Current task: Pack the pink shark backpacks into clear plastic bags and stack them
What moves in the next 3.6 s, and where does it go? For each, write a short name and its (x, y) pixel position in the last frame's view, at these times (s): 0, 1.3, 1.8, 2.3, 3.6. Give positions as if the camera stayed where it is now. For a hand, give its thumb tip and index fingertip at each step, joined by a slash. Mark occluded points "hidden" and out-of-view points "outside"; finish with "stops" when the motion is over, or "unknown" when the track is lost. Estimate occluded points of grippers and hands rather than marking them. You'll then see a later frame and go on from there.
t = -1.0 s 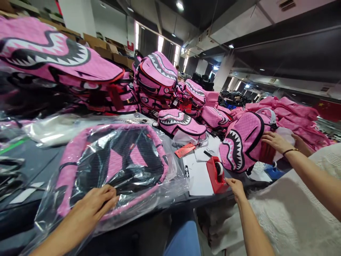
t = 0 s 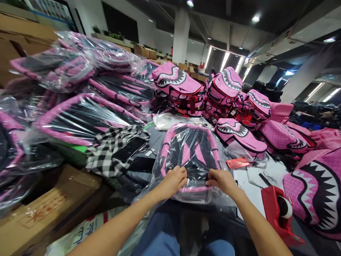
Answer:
pink backpack in clear plastic bag: (190, 159) (191, 160) (192, 160) (190, 159) (188, 149)
left hand: (188, 178)/(184, 185) (171, 176)/(166, 179) (171, 175)/(165, 180) (172, 175)/(166, 180) (179, 162)/(169, 164)

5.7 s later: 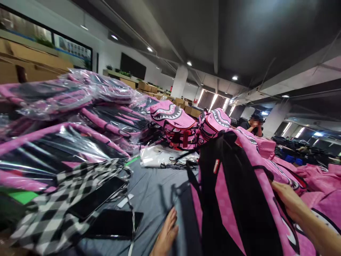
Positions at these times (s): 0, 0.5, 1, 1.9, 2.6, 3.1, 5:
pink shark backpack: (240, 196) (196, 225) (189, 214) (191, 221) (193, 218) (189, 220) (194, 218)
left hand: (177, 227)/(177, 208) (160, 243)/(155, 212) (173, 171)/(170, 172) (193, 180)/(185, 179) (222, 215)/(221, 215) unknown

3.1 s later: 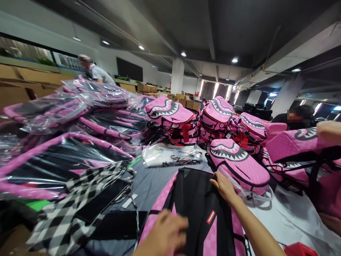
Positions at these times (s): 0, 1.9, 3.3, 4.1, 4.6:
pink shark backpack: (194, 213) (199, 209) (189, 216) (188, 219) (182, 216)
right hand: (209, 178)/(212, 177) (193, 188)/(194, 182) (216, 185)/(214, 181) (205, 187)/(203, 177) (185, 181)/(187, 174)

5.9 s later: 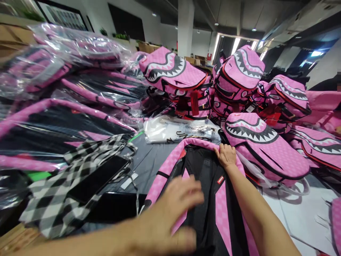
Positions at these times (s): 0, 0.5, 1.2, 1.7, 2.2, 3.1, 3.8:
pink shark backpack: (200, 199) (205, 199) (198, 209) (199, 184) (191, 172) (199, 196) (199, 196)
clear plastic bag: hidden hidden hidden hidden (178, 129) (180, 176) (171, 197)
left hand: (200, 218)/(205, 191) (208, 202)/(209, 199) outside/(201, 237) (219, 193)/(218, 170) (210, 182)/(217, 171) unknown
right hand: (214, 147)/(219, 149) (206, 251)/(203, 239) (212, 190)/(207, 187) (219, 158)/(216, 154) (210, 126)/(208, 121) (218, 237)/(213, 233) (185, 227)/(193, 225)

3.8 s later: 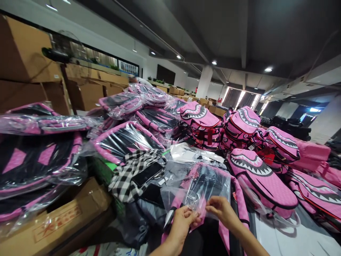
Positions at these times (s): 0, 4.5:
clear plastic bag: (196, 188) (196, 219)
left hand: (202, 209)/(196, 210) outside
right hand: (205, 204)/(208, 208) outside

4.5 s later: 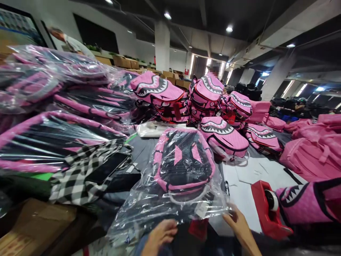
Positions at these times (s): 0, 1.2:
left hand: (165, 218)/(169, 219) (205, 225)/(207, 225)
right hand: (223, 209)/(223, 203) (217, 234)/(216, 236)

